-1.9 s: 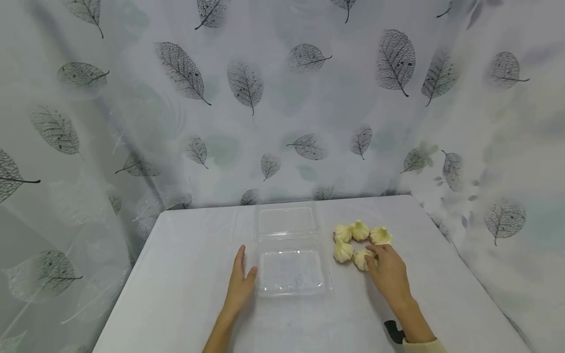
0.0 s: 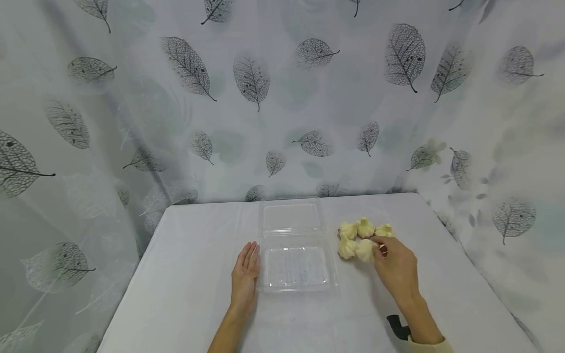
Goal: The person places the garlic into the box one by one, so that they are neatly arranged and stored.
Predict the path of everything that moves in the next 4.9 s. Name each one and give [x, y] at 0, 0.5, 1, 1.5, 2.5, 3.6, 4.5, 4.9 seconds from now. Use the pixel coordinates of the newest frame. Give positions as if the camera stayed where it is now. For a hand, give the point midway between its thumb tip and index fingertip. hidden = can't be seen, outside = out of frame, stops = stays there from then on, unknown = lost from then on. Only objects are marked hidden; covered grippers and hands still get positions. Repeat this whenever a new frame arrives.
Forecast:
pale garlic bulb: [365, 251] [359, 247] [350, 244] [342, 244] [327, 243] [315, 247] stops
right hand: [376, 244] [370, 241] [362, 239] [354, 238] [336, 237] [322, 241] stops

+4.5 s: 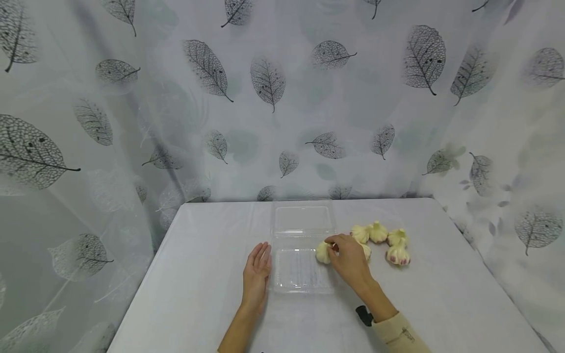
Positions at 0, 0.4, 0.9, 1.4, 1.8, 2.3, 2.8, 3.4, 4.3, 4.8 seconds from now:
long-stemmed garlic bulb: [366, 252] [366, 252] hidden hidden hidden hidden [354, 254] [354, 249] [350, 245] [347, 244]
right hand: [331, 246] [330, 245] [333, 242] [349, 236] [353, 238] [356, 240] [357, 241] [361, 235] [356, 231] [352, 230]

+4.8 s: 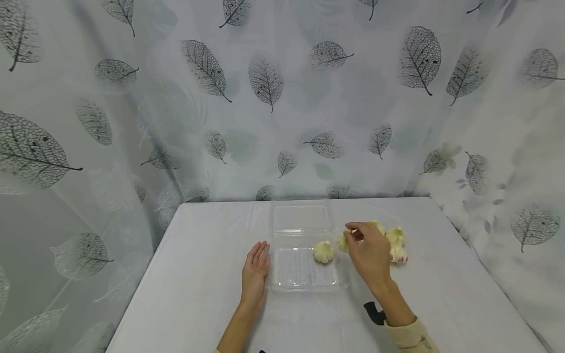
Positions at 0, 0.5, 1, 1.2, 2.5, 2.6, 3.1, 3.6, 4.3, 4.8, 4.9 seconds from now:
long-stemmed garlic bulb: [344, 242] [337, 241] [333, 241] [331, 241] [309, 246] [308, 246] [304, 249] stops
right hand: [349, 229] [343, 229] [339, 228] [336, 228] [314, 236] [313, 237] [309, 240] stops

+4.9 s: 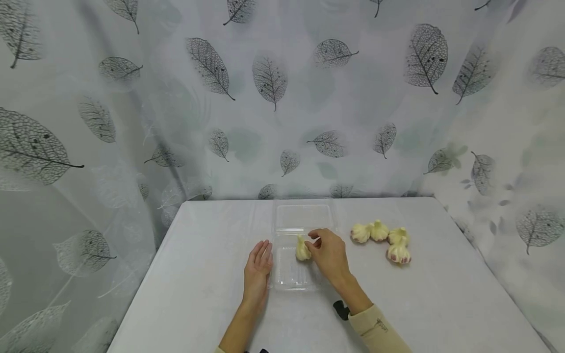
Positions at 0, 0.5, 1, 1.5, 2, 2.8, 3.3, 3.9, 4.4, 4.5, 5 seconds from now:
pale garlic bulb: [360, 233] [360, 233] [360, 233] [360, 233] [360, 233] [359, 234] [358, 235] [358, 234] [357, 229] [356, 229] [349, 228]
right hand: [310, 240] [328, 231] [344, 227] [358, 224] [368, 225] [371, 227] [370, 229] [370, 228] [369, 224] [368, 223] [360, 223]

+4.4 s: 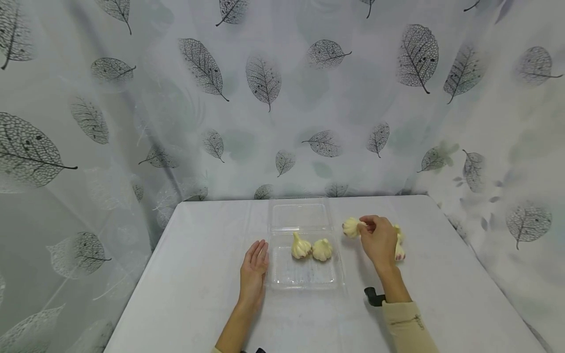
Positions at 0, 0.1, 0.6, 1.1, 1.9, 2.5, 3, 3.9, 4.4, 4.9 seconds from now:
pale garlic bulb: [351, 227] [351, 227] [343, 226] [335, 227] [322, 229] [314, 232] [305, 235] [288, 242] [283, 245] [281, 249]
right hand: [364, 222] [363, 222] [355, 221] [346, 222] [331, 226] [324, 229] [316, 232] [297, 239] [291, 240] [288, 243]

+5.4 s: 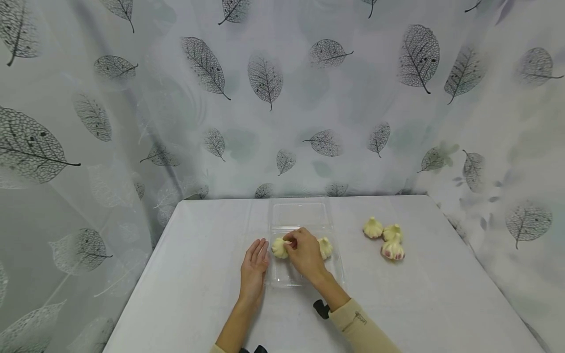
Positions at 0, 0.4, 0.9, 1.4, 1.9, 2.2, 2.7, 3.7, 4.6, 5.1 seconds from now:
right hand: [287, 243] [286, 244] [289, 244] [306, 237] [340, 230] [361, 226] [386, 228] [402, 236] stops

